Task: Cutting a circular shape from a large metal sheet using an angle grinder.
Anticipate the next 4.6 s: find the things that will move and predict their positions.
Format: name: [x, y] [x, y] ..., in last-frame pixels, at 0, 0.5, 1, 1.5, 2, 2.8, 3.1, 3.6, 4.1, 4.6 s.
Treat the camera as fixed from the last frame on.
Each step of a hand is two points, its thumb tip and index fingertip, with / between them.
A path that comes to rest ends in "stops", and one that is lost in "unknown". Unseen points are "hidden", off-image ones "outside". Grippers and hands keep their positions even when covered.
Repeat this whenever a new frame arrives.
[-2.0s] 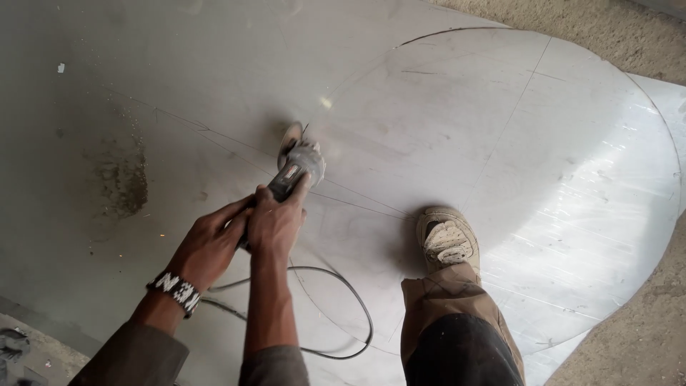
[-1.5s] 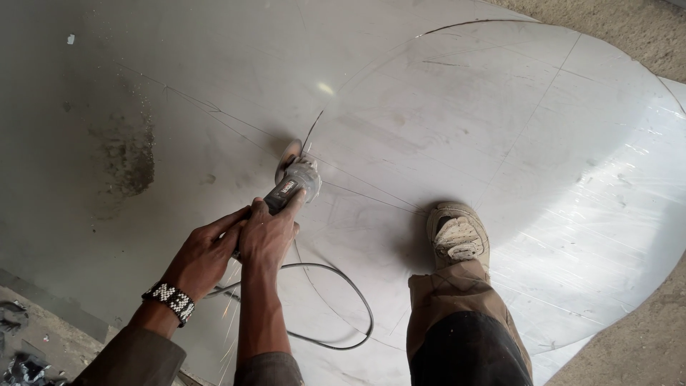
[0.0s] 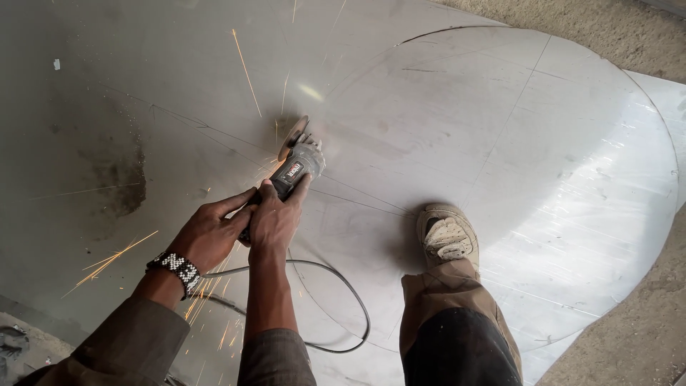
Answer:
grey and black corded angle grinder: [293, 170] [298, 166] [305, 155] [271, 156] [254, 203] [283, 184] [290, 172] [295, 165] [301, 161] [308, 155]
left hand: [251, 206]/[260, 191] [258, 201]/[265, 186] [262, 189]/[271, 176] [212, 175]/[232, 160] [199, 253]/[219, 225] [215, 236]/[241, 216] [224, 226]/[248, 203] [232, 212]/[253, 186] [243, 205]/[260, 180] [254, 196]/[267, 173]
right hand: [264, 181]/[308, 173] [268, 173]/[311, 166] [275, 163]/[318, 158] [223, 190]/[235, 180] [217, 216]/[237, 205] [237, 192]/[295, 185] [245, 181]/[302, 175] [254, 173]/[310, 169] [260, 165]/[315, 164] [268, 157]/[321, 157]

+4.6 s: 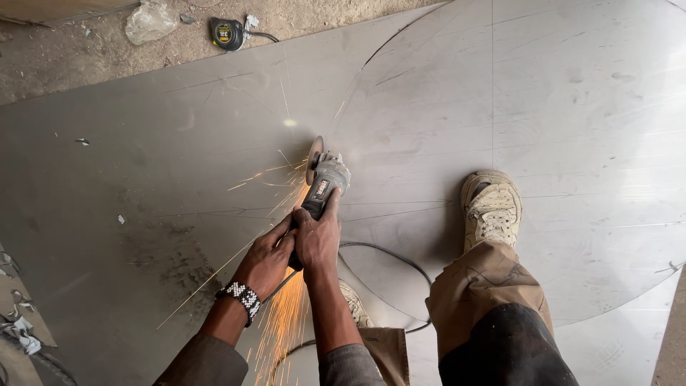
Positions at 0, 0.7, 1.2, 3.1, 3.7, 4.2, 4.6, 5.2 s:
grey and black corded angle grinder: [320, 189] [324, 182] [326, 178] [343, 154] [350, 149] [357, 138] [361, 131] [364, 125]
left hand: [293, 242]/[296, 219] [296, 224]/[298, 207] [297, 218]/[301, 201] [317, 191]/[317, 178] [319, 185]/[322, 172] [327, 172]/[328, 163] [332, 165]/[329, 153] [335, 158]/[329, 147]
right hand: [290, 205]/[333, 185] [296, 198]/[338, 181] [300, 194]/[342, 177] unknown

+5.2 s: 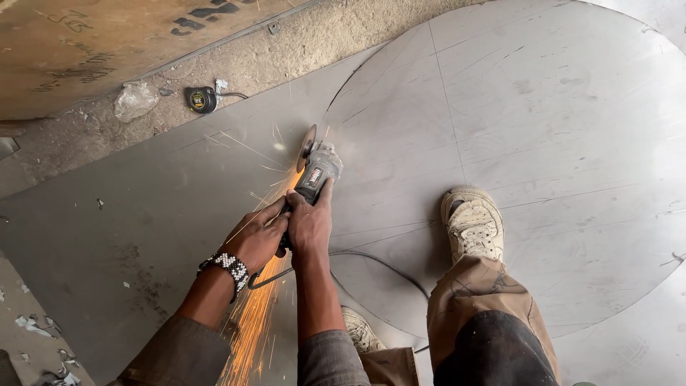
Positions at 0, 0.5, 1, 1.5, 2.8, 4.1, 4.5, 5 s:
grey and black corded angle grinder: [314, 177] [318, 172] [319, 167] [322, 162] [329, 148] [295, 227] [296, 254] [288, 255]
left hand: [288, 215]/[288, 201] [293, 208]/[291, 196] [295, 203]/[291, 192] [295, 197]/[290, 186] [298, 184]/[293, 171] [264, 264]/[277, 249] [262, 312]/[282, 280] [260, 303]/[275, 276]

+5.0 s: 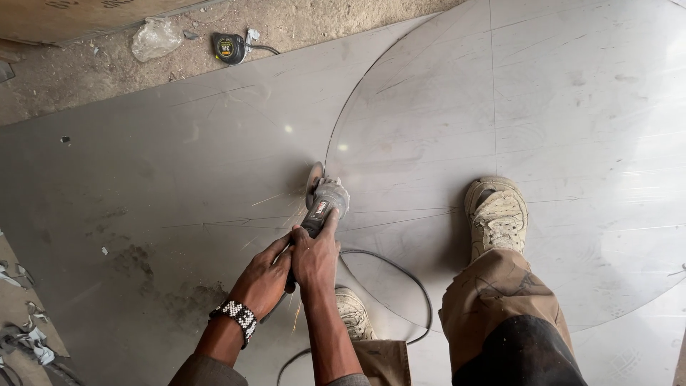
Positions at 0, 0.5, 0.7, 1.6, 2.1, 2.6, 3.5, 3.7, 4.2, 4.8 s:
grey and black corded angle grinder: [320, 209] [323, 203] [323, 205] [327, 198] [329, 186] [327, 198] [325, 191] [327, 189] [331, 186] [335, 182]
left hand: [286, 255]/[301, 231] [288, 239]/[296, 229] [290, 240]/[298, 231] [293, 235]/[300, 226] [294, 226]/[300, 215] [296, 239]/[302, 225] [293, 233]/[301, 225] [297, 232]/[304, 222] [295, 231]/[305, 217] [305, 223]/[308, 213]
right hand: [301, 229]/[336, 206] [298, 220]/[340, 203] [299, 219]/[339, 203] [301, 214]/[340, 198] [303, 206]/[344, 187] [304, 220]/[343, 199] [301, 212]/[341, 193] [303, 209]/[342, 191] [305, 204]/[345, 187] [309, 201]/[349, 184]

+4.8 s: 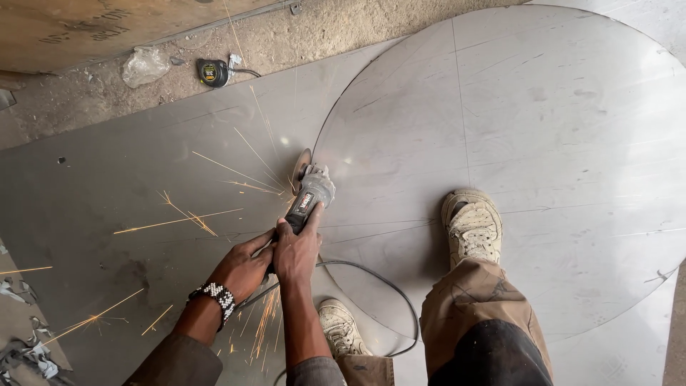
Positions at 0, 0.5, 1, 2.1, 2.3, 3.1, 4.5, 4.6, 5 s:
grey and black corded angle grinder: [305, 200] [308, 195] [307, 198] [311, 184] [313, 182] [313, 185] [317, 184] [319, 183] [319, 178]
left hand: [274, 241]/[281, 230] [275, 236]/[280, 224] [275, 243]/[284, 231] [281, 228]/[285, 217] [275, 234]/[286, 218] [285, 226]/[288, 214] [283, 224]/[284, 211] [286, 224]/[286, 211] [292, 217]/[288, 207]
right hand: [281, 219]/[322, 201] [283, 212]/[324, 196] [284, 213]/[323, 197] [286, 201]/[327, 186] [287, 200]/[327, 184] [286, 202]/[327, 185] [291, 200]/[329, 184] [293, 199]/[331, 183] [297, 195]/[334, 179]

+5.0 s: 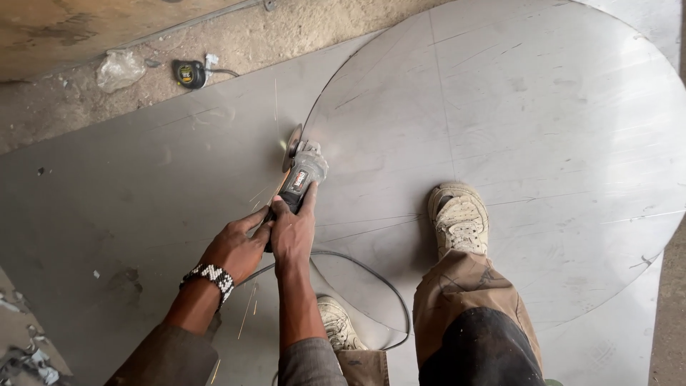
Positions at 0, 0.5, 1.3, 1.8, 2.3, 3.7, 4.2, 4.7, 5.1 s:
grey and black corded angle grinder: [299, 180] [299, 181] [305, 174] [308, 166] [312, 156] [321, 142] [327, 135] [329, 136] [333, 130]
left hand: [271, 222]/[269, 211] [269, 223]/[270, 210] [276, 214]/[273, 202] [279, 209]/[275, 196] [279, 201]/[276, 189] [293, 184]/[286, 174] [294, 174]/[288, 164] [298, 173]/[290, 162] [302, 168]/[294, 157]
right hand: [276, 198]/[315, 180] [273, 196]/[312, 179] [281, 189]/[319, 172] [281, 182]/[321, 167] [284, 175]/[325, 159] [292, 156]/[331, 145] [298, 147]/[336, 140] unknown

